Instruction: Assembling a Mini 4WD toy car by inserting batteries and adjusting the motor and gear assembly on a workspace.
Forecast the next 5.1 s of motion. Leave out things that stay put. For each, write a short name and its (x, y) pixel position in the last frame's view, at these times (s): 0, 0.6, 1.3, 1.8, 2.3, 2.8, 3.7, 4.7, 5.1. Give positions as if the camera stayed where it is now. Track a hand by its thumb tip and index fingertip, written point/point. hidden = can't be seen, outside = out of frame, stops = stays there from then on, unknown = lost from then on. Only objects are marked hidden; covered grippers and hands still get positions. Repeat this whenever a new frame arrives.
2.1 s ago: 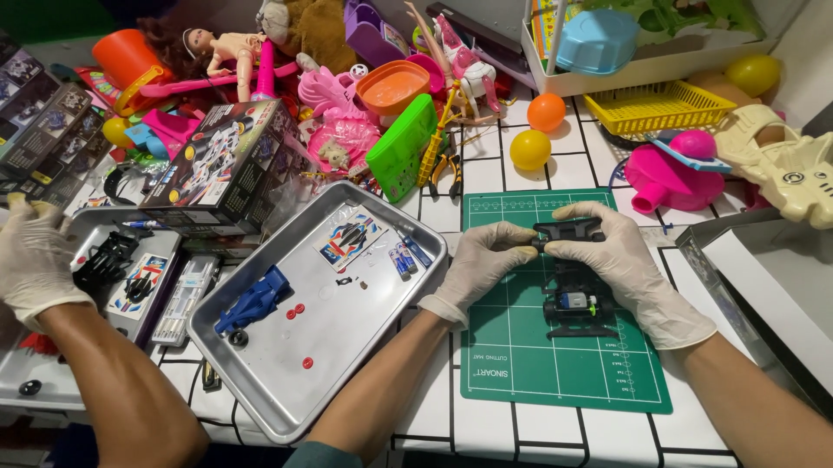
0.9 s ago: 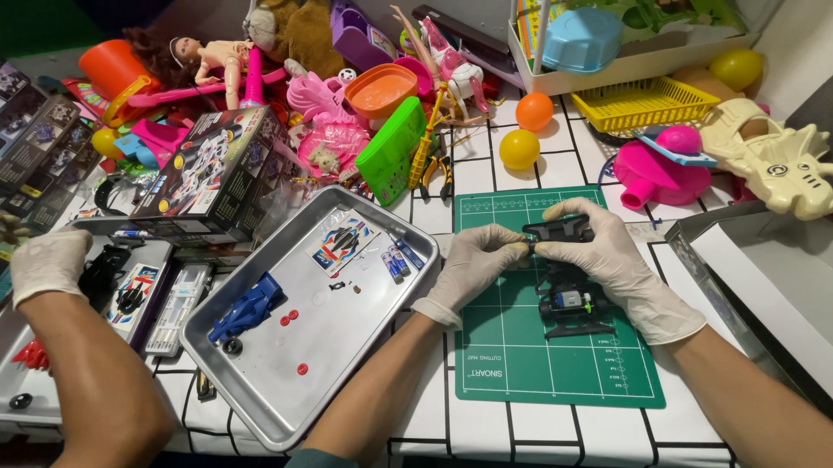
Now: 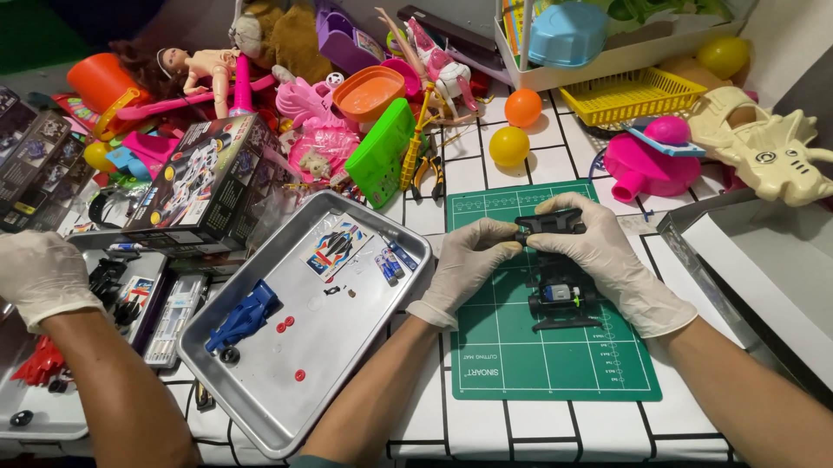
left hand: (523, 247)/(519, 226) (524, 245)/(518, 220) (528, 239)/(522, 215) (529, 237)/(520, 216) (530, 242)/(521, 218) (524, 236)/(520, 218) (524, 237)/(521, 219) (524, 230)/(518, 240) (526, 241)/(521, 224)

